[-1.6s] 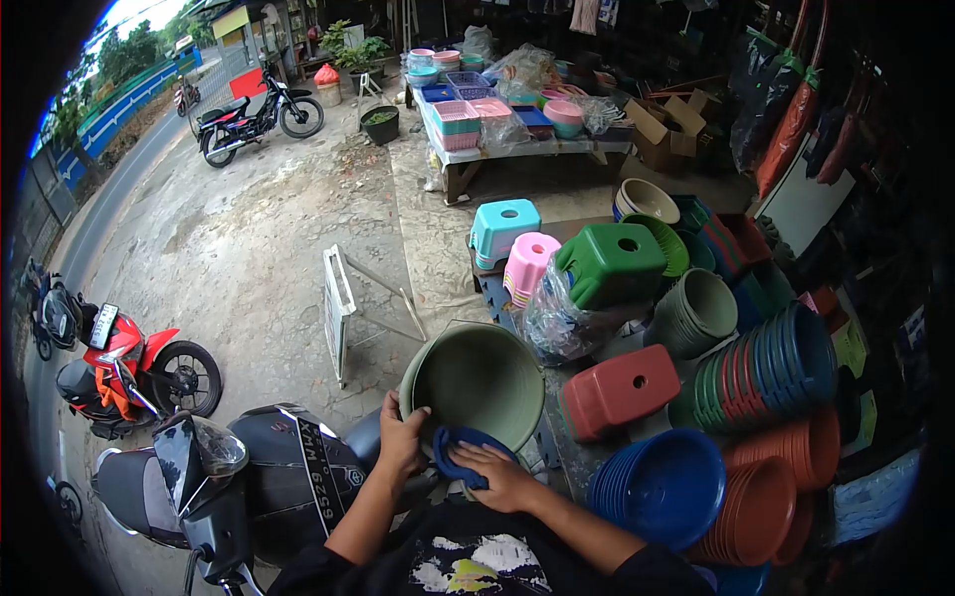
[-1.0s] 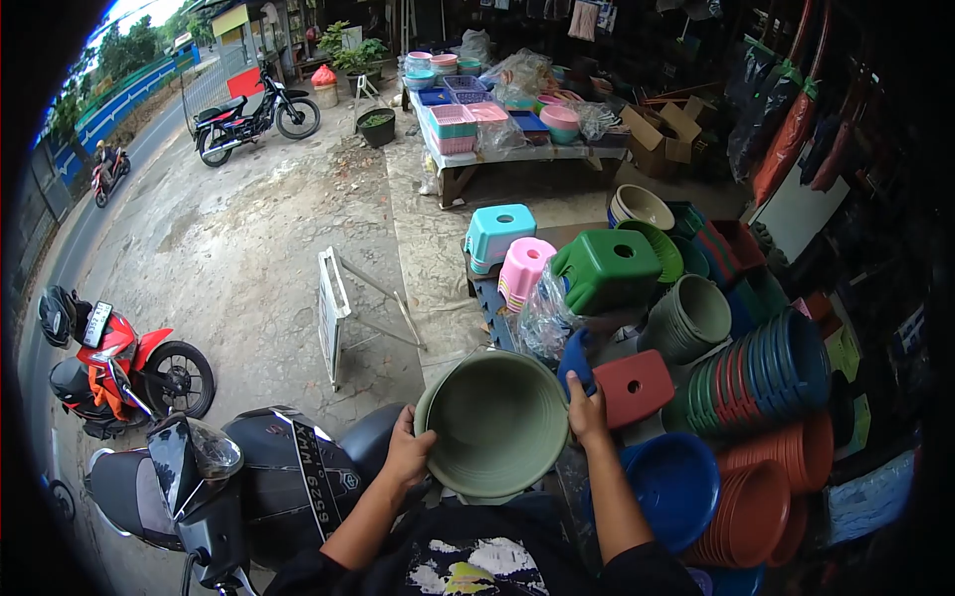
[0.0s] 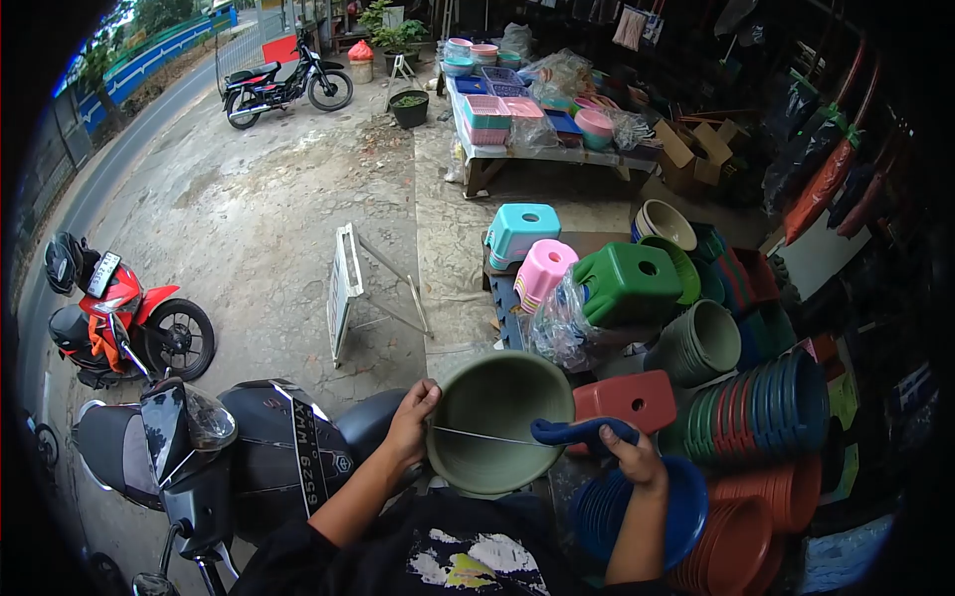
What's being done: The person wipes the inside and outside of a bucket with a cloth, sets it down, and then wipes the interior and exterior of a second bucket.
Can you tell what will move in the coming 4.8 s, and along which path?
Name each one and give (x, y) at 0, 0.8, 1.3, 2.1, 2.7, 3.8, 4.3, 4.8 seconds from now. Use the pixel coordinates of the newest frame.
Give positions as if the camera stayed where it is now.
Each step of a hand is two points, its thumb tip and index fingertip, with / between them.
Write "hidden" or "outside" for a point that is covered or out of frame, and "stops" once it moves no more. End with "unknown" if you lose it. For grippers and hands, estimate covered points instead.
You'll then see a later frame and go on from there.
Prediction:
gray-green plastic bucket: (498, 422) (510, 427) (489, 446) (475, 384) (491, 421) (481, 389) (482, 394) (506, 418)
blue cloth: (585, 434) (463, 399) (502, 385) (531, 457) (524, 436) (544, 422) (544, 414) (517, 439)
left hand: (431, 386)/(436, 397) (392, 386)/(457, 388) (470, 438)/(462, 406) (417, 412)/(404, 388) (435, 421)/(436, 420) (411, 389)/(422, 386) (458, 462)/(474, 449) (454, 421)/(464, 427)
right hand: (608, 429)/(582, 428) (461, 450)/(433, 410) (507, 412)/(512, 362) (536, 459)/(541, 439) (534, 433)/(530, 412) (537, 451)/(525, 439) (539, 442)/(528, 428) (474, 474)/(482, 419)

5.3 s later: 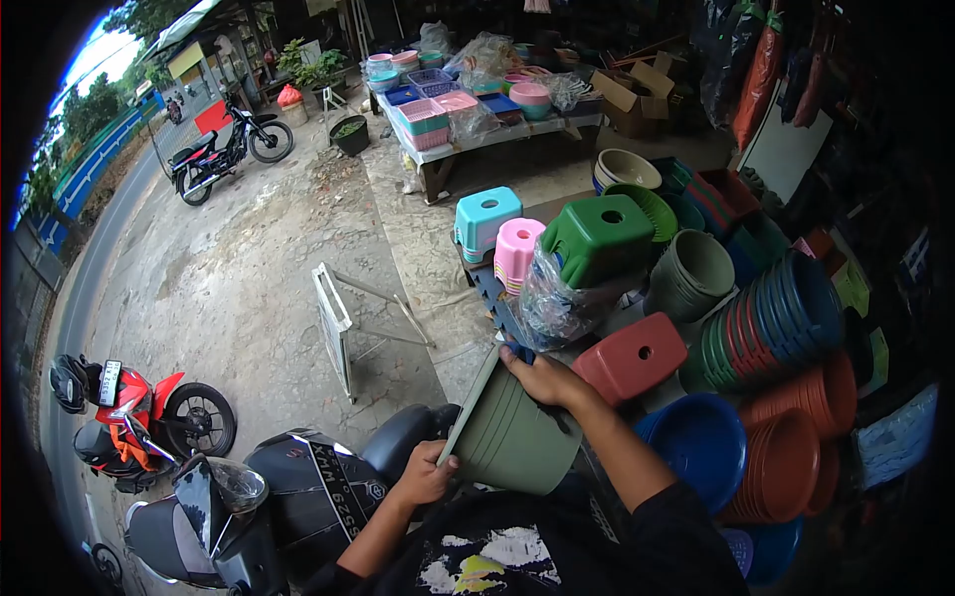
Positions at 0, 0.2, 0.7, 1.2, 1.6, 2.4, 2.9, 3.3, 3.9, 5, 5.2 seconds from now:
gray-green plastic bucket: (510, 425) (501, 402) (487, 349) (520, 425) (500, 392) (517, 413) (498, 381) (574, 387) (664, 327) (709, 256) (701, 265)
blue cloth: (521, 355) (510, 375) (530, 402) (567, 361) (520, 407) (591, 371) (588, 426) (665, 393) (729, 373) (713, 315) (706, 319)
left hand: (460, 458)/(455, 462) (456, 431)/(460, 440) (412, 367)/(438, 360) (457, 413)/(467, 418) (465, 398)/(468, 401) (483, 419)/(484, 407) (483, 399)/(474, 394) (555, 442)/(560, 431) (624, 336)/(658, 311) (697, 246)/(687, 233) (689, 255)/(677, 242)
right hand: (501, 355)/(512, 345) (461, 398)/(482, 347) (474, 444)/(504, 390) (577, 337)/(547, 354) (478, 447)/(484, 391) (577, 375)/(588, 351) (618, 404)/(590, 402) (674, 358)/(670, 352) (736, 342)/(728, 338) (715, 295)/(734, 278) (709, 300)/(725, 284)

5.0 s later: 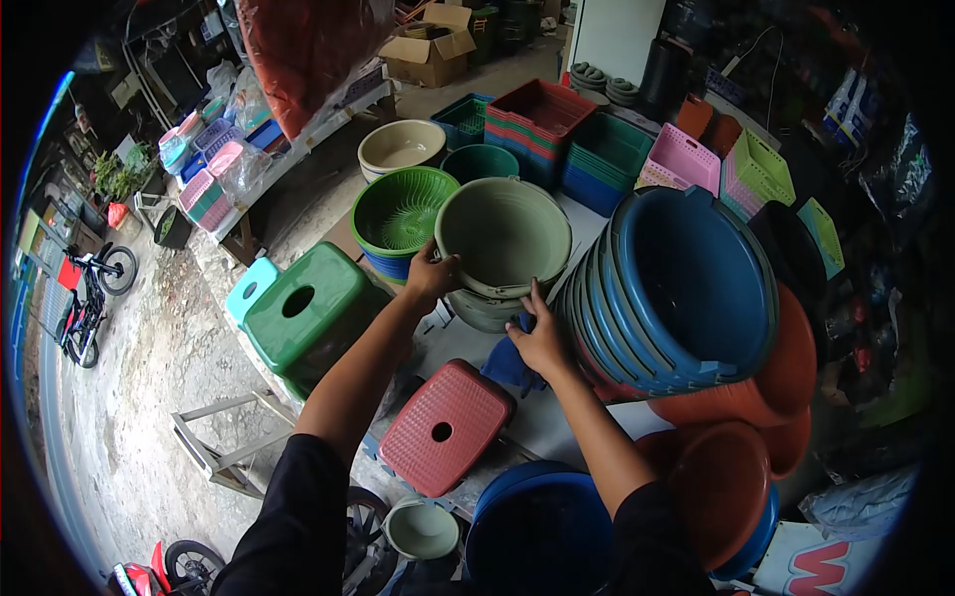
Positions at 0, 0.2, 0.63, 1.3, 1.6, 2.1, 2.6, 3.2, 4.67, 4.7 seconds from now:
gray-green plastic bucket: (422, 529) (422, 529) (422, 529) (422, 529) (422, 529) (422, 529) (415, 525) (411, 532) (267, 557) (263, 556)
blue cloth: (512, 361) (511, 359) (502, 351) (455, 388) (377, 476) (410, 547) (432, 522) (423, 522) (279, 505) (281, 505)
left hand: (458, 254)/(444, 235) (459, 265)/(443, 247) (457, 276)/(433, 246) (439, 347)/(440, 342) (387, 495)/(390, 488) (372, 555)/(370, 550) (410, 557)/(401, 554) (414, 562)/(404, 563) (251, 578)/(223, 544) (248, 578)/(219, 544)
right hand: (508, 327)/(539, 278) (507, 327)/(533, 286) (504, 321)/(530, 289) (457, 351)/(462, 363) (366, 466)/(381, 475) (409, 544)/(412, 535) (434, 517)/(430, 496) (424, 516)/(426, 503) (297, 525)/(283, 506) (297, 530)/(282, 509)

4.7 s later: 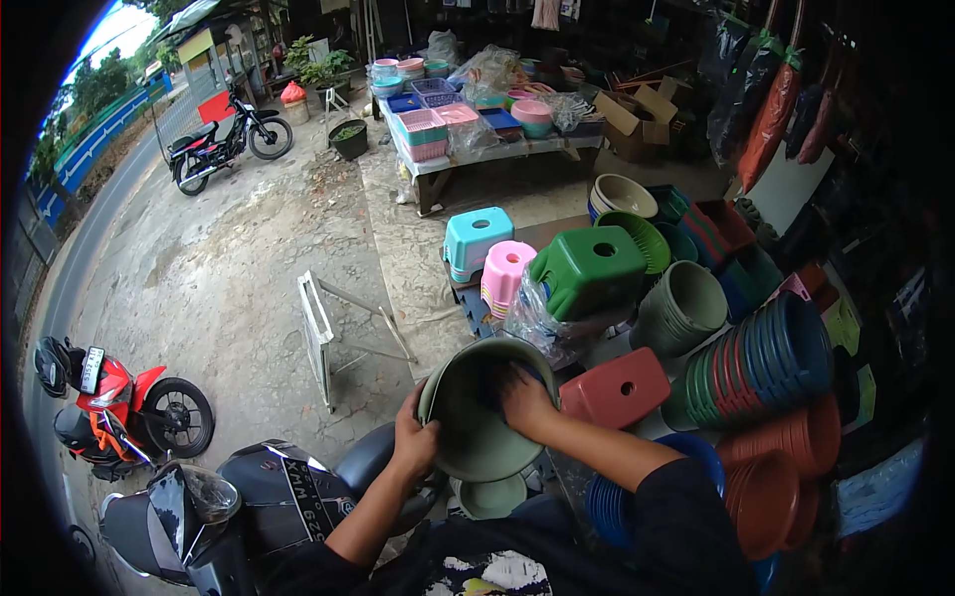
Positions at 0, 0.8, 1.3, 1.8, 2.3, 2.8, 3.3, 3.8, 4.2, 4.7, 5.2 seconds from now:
gray-green plastic bucket: (486, 408) (483, 422) (478, 422) (483, 397) (466, 423) (474, 437) (467, 418) (463, 400) (492, 431) (472, 441) (467, 429)
blue cloth: (503, 380) (516, 391) (512, 448) (478, 463) (582, 415) (510, 424) (524, 422) (584, 407) (436, 408) (519, 387) (526, 434)
left hand: (436, 428)/(431, 380) (443, 422)/(433, 402) (431, 421)/(421, 399) (439, 433)/(419, 401) (414, 446)/(403, 400) (434, 453)/(428, 408) (419, 427)/(414, 400) (422, 432)/(407, 391) (458, 462)/(444, 416) (427, 465)/(425, 422) (491, 505)/(489, 472)
right hand: (503, 408)/(496, 385) (537, 368)/(511, 362) (522, 481)/(502, 453) (458, 495)/(445, 457) (599, 419)/(602, 392) (516, 425)/(504, 386) (541, 439)/(523, 411) (597, 431)/(598, 376) (444, 451)/(414, 427) (526, 417)/(528, 372) (519, 435)/(536, 414)

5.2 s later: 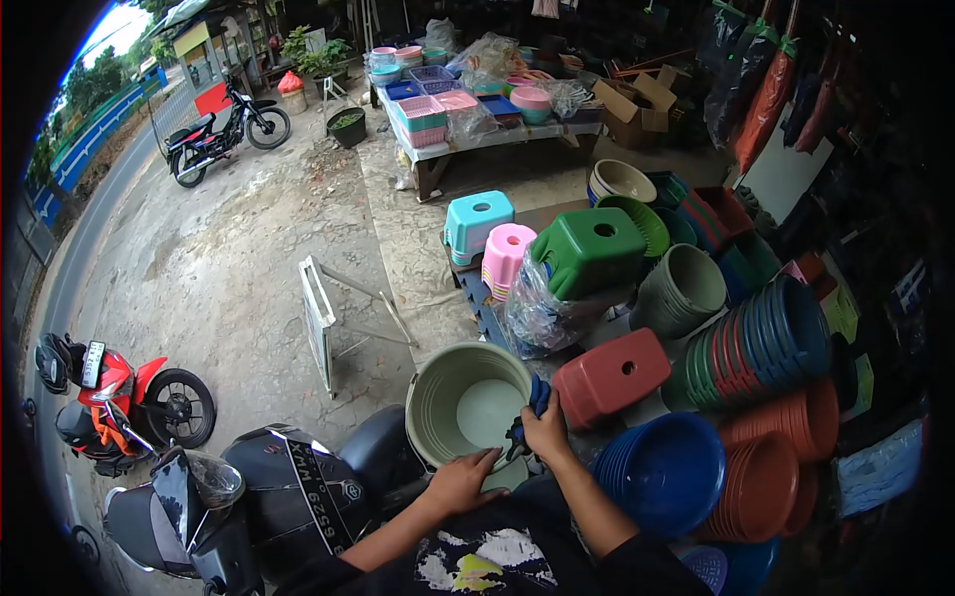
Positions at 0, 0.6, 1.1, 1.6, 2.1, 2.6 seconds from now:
gray-green plastic bucket: (472, 405) (495, 403) (489, 402) (481, 387) (514, 415) (534, 378)
blue cloth: (530, 410) (487, 410) (551, 347) (491, 400) (577, 364) (603, 370)
left hand: (496, 482)/(494, 448) (436, 404)/(444, 421) (398, 405)/(434, 403) (437, 398)/(464, 393) (465, 416)/(472, 411) (484, 394)/(487, 385)
right hand: (523, 410)/(540, 390) (473, 455)/(456, 410) (554, 369)/(528, 372) (470, 447)/(461, 397) (589, 367)/(573, 372) (583, 395)/(606, 357)

